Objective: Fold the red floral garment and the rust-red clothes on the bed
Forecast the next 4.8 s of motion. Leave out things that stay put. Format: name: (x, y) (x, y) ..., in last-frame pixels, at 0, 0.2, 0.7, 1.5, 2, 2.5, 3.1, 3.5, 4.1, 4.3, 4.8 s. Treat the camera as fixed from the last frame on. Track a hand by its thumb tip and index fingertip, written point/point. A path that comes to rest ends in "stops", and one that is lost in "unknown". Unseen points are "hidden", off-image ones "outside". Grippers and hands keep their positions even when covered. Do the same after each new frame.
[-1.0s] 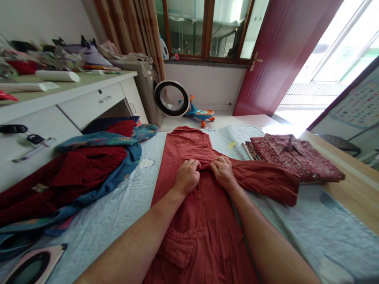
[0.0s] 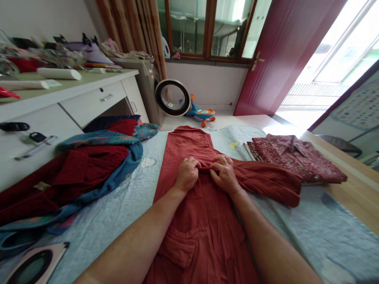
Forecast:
left hand: (194, 168)/(201, 170) (198, 169)/(202, 170) (199, 174)/(204, 175) (203, 181)/(208, 179) (210, 180)/(214, 181) (212, 184)/(214, 184) (215, 185)/(220, 185) (217, 187)/(219, 187) (217, 187)/(219, 188) (219, 188)/(221, 189) (221, 189)/(222, 190)
right hand: (211, 169)/(209, 170) (211, 170)/(209, 172) (216, 152)/(214, 151) (224, 151)/(224, 147) (227, 156)/(226, 156) (227, 156)/(228, 155) (231, 154)/(229, 154) (230, 154)/(230, 152) (239, 151)/(238, 150) (239, 157)/(242, 155) (246, 150)/(245, 150)

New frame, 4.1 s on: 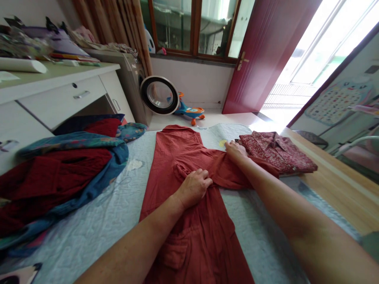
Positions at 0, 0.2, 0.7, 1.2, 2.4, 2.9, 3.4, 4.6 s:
left hand: (208, 185)/(210, 186) (210, 186)/(211, 186) (212, 186)/(213, 187) (214, 187)/(212, 189) (213, 186)/(218, 185) (212, 186)/(219, 182) (211, 188)/(218, 190) (213, 190)/(220, 191)
right hand: (228, 148)/(226, 147) (228, 155)/(231, 152) (234, 147)/(234, 147) (241, 158)/(241, 159) (254, 153)/(252, 154) (262, 171)/(265, 173) (273, 165)/(276, 169) unknown

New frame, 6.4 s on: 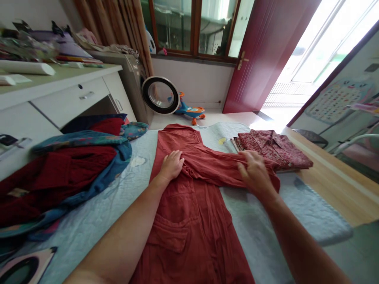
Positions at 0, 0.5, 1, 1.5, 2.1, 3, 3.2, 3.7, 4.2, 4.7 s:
rust-red long-sleeved shirt: (194, 192) (194, 190) (188, 184) stops
left hand: (182, 159)/(182, 152) (188, 161)/(182, 152) (174, 159)/(168, 151) (178, 144)/(177, 137) (180, 142)/(171, 134) (177, 139)/(171, 133) (168, 140)/(170, 134) (175, 174)/(171, 163) (170, 189)/(168, 176) (164, 222)/(160, 200)
right hand: (238, 162)/(237, 153) (197, 161)/(199, 159) (183, 155)/(185, 149) (183, 155)/(184, 149) (192, 151)/(199, 145) (185, 154)/(186, 146) (183, 156)/(185, 149) (184, 155)/(185, 150) (179, 177)/(176, 168) (172, 233)/(171, 212)

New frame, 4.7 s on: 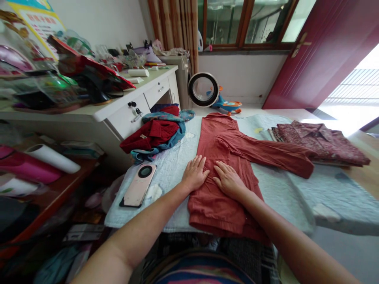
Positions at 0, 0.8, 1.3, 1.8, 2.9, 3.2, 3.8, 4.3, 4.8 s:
left hand: (208, 171)/(206, 158) (204, 180)/(207, 179) (202, 178)/(205, 178) (205, 182)/(209, 180) (204, 178)/(206, 179) (206, 177)/(205, 179) (204, 177)/(207, 171) (203, 176)/(207, 171) (201, 173)/(207, 171)
right hand: (213, 177)/(213, 166) (211, 170)/(208, 169) (213, 171)/(208, 173) (213, 176)/(208, 174) (218, 182)/(215, 184) (216, 183)/(215, 187) (218, 185)/(209, 180) (225, 191)/(218, 189) (211, 180)/(208, 182)

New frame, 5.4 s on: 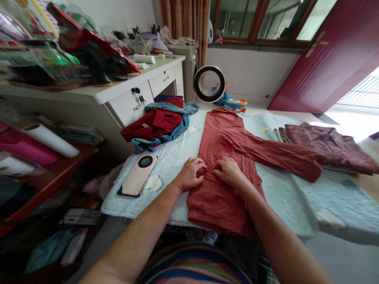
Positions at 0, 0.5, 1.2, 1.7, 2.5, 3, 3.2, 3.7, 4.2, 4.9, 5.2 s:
left hand: (203, 176)/(207, 171) (209, 174)/(210, 174) (208, 175)/(208, 176) (206, 174)/(211, 166) (205, 173)/(208, 167) (205, 173)/(208, 166) (205, 173)/(208, 166) (201, 168)/(208, 166) (202, 165)/(210, 164) (214, 158)/(215, 150) (214, 158)/(214, 150)
right hand: (215, 170)/(217, 169) (217, 167)/(215, 165) (217, 167)/(216, 164) (219, 169)/(217, 166) (218, 173)/(209, 168) (227, 178)/(218, 180) (229, 181)/(220, 183) (213, 174)/(219, 173) (224, 182)/(221, 183) (211, 196)/(212, 177) (216, 193)/(216, 183)

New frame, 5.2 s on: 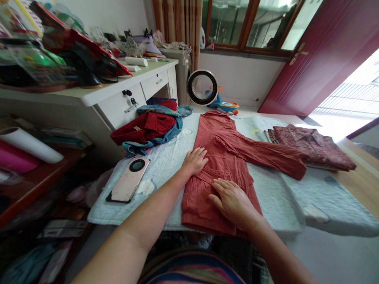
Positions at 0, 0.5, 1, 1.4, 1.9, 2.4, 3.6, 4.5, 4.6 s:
left hand: (207, 159)/(207, 152) (206, 159)/(207, 152) (206, 150)/(207, 148) (209, 155)/(210, 150) (208, 155)/(209, 150) (205, 153)/(208, 149) unknown
right hand: (209, 194)/(209, 184) (206, 190)/(204, 178) (213, 188)/(208, 181) (198, 187)/(197, 177) (207, 188)/(205, 183) (211, 192)/(208, 182) (271, 165)/(273, 158) (279, 155)/(282, 155) (274, 155)/(276, 154)

